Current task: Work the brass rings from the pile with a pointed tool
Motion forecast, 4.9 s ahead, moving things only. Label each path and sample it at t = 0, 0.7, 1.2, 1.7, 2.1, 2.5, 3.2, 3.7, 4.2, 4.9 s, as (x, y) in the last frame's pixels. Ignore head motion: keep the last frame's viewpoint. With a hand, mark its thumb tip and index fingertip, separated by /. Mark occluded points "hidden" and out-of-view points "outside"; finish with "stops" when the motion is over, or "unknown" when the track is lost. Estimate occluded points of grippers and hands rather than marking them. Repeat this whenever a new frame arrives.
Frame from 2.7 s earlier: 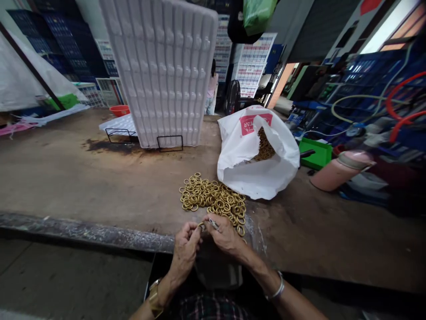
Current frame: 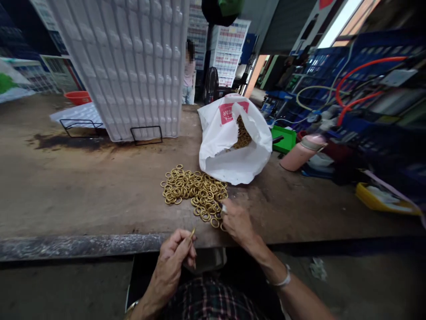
small blade tool with white wrapped handle: (223, 208) (231, 225) (214, 218) (211, 220) (209, 223) (212, 224) (209, 227) (213, 227) (219, 225) (227, 222)
small bunch of brass rings: (193, 234) (194, 240) hidden hidden hidden hidden hidden (182, 250) (186, 246) hidden
brass ring: (224, 227) (224, 224) (200, 228) (200, 229) (198, 231) (198, 229) (201, 240) (188, 232) hidden hidden
left hand: (191, 233)/(193, 239) (198, 222)/(197, 232) (195, 230)/(199, 223) (197, 231)/(199, 235) (198, 229)/(199, 239) (195, 230)/(197, 239) (199, 241)/(198, 254) (188, 229)/(189, 232) (188, 226)/(189, 237) (199, 227)/(200, 225)
right hand: (226, 214)/(219, 211) (228, 225)/(228, 227) (201, 225)/(205, 226) (199, 221)/(203, 233) (198, 222)/(204, 232) (202, 222)/(200, 231) (213, 232)/(205, 231) (213, 227)/(208, 221) (219, 225)/(218, 222) (216, 221)/(219, 228)

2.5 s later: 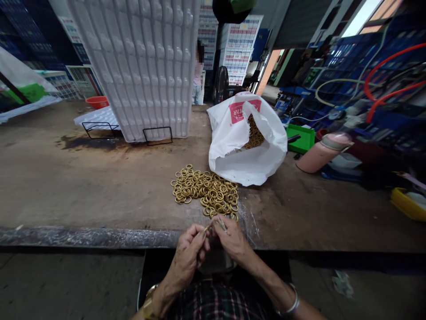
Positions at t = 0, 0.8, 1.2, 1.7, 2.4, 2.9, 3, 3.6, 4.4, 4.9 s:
small blade tool with white wrapped handle: (222, 225) (219, 228) (223, 228) (229, 226) (238, 224) (226, 223) (223, 223) (221, 225) (216, 231) (210, 233)
brass ring: (208, 228) (211, 239) (198, 231) hidden hidden hidden hidden hidden hidden hidden
brass ring: hidden hidden hidden hidden (225, 223) (208, 230) (208, 229) (207, 229) (204, 229) (204, 231)
left hand: (205, 230)/(207, 239) (209, 241)/(208, 254) (198, 228)/(198, 232) (198, 225)/(199, 237) (209, 227)/(209, 225) (207, 226)/(207, 233) (208, 226)/(207, 235) (208, 230)/(209, 239) (205, 228)/(206, 238) (207, 232)/(206, 244)
right hand: (212, 223)/(210, 231) (223, 233)/(215, 231) (223, 228)/(218, 222) (229, 227)/(228, 224) (226, 222)/(229, 230) unknown

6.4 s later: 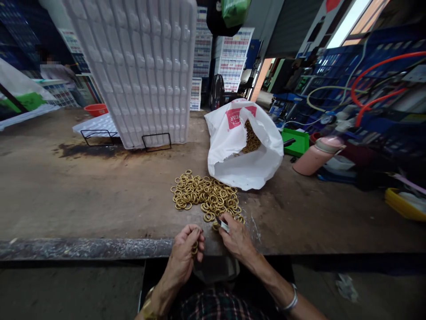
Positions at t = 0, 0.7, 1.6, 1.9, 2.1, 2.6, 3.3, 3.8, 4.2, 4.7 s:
small blade tool with white wrapped handle: (224, 226) (216, 231) (220, 227) (223, 222) (217, 231) (213, 239) (219, 230) (220, 224) (216, 224) (219, 221)
brass ring: (216, 227) (207, 228) (199, 222) (201, 223) (203, 223) hidden hidden hidden hidden hidden
brass ring: hidden hidden (208, 232) (216, 223) (209, 217) (205, 227) stops
left hand: (200, 228)/(201, 234) (207, 227)/(208, 233) (198, 219)/(196, 226) (198, 219)/(196, 225) (200, 219)/(198, 227) (203, 222)/(203, 226) (203, 223)/(201, 224) (205, 221)/(206, 225) (205, 221)/(203, 229) (205, 221)/(203, 230)
right hand: (222, 226)/(219, 224) (210, 232)/(212, 237) (211, 226)/(209, 228) (220, 222)/(214, 215) (213, 229)/(207, 218) (211, 233)/(204, 225) (211, 225)/(210, 232) (209, 221)/(212, 232) (206, 221)/(212, 230) (208, 218)/(210, 229)

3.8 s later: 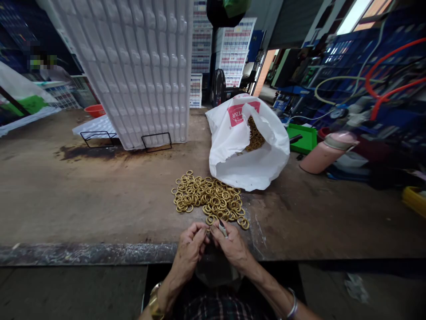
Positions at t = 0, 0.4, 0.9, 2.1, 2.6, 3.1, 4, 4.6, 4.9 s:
left hand: (206, 226)/(208, 230) (207, 226)/(205, 234) (206, 226)/(205, 235) (208, 228)/(207, 238) (208, 228)/(208, 240) (209, 229)/(208, 240) (207, 229)/(207, 239) stops

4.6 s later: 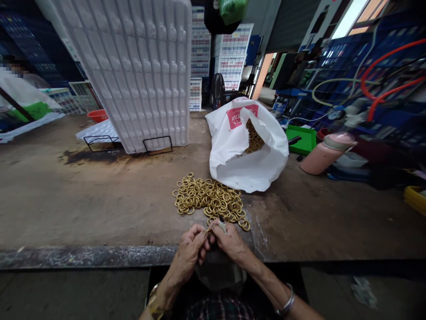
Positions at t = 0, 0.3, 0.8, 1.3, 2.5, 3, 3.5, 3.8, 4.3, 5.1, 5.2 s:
small blade tool with white wrapped handle: (222, 225) (222, 225) (220, 228) (219, 227) (217, 228) (218, 228) (218, 230) (218, 231) (219, 231) (246, 224) (246, 223)
small bunch of brass rings: hidden hidden hidden hidden hidden hidden hidden (199, 246) (200, 243) (194, 232) (193, 233)
left hand: (207, 229)/(208, 240) (206, 229)/(206, 239) (207, 227)/(207, 240) (205, 227)/(207, 239) (205, 227)/(206, 239) (205, 226)/(206, 237) (204, 225)/(204, 232) (203, 226)/(204, 231) (205, 225)/(206, 231) (196, 218)/(198, 224) (196, 219)/(196, 226)
right hand: (211, 224)/(212, 236) (211, 224)/(213, 237) (210, 223)/(212, 236) (209, 223)/(211, 235) (207, 226)/(209, 236) (207, 226)/(209, 234) (209, 228)/(208, 234) (209, 228)/(208, 234) (210, 229)/(208, 235) (246, 226)/(243, 216) (246, 225)/(243, 215)

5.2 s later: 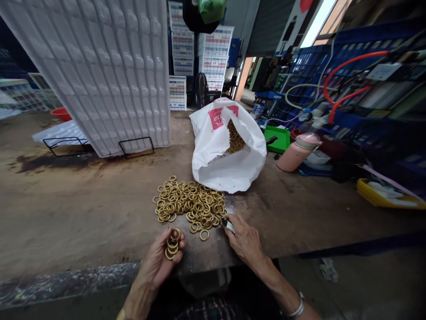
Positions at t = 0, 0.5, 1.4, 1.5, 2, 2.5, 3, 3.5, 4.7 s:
small blade tool with white wrapped handle: (228, 225) (209, 235) (208, 234) (208, 234) (204, 234) (203, 237) stops
small bunch of brass rings: (172, 244) (171, 249) (174, 258) (177, 259) hidden hidden hidden hidden hidden
brass ring: (204, 235) (204, 235) (203, 240) (203, 240) (195, 240) (194, 242) (194, 243) (195, 244) (194, 249)
left hand: (175, 229)/(176, 236) (175, 231)/(174, 237) (184, 241)/(182, 241) (186, 241)/(185, 241) (195, 239)/(196, 244) (197, 241)/(195, 249) (195, 241)/(195, 247) (196, 242)/(195, 248) (197, 245)/(196, 252)
right hand: (228, 227)/(225, 217) (210, 238)/(207, 231) (212, 238)/(207, 234) (212, 237)/(206, 234) (203, 236)/(199, 234) (202, 239)/(196, 235) (200, 240)/(196, 235) (198, 234)/(196, 238) (199, 236)/(201, 245)

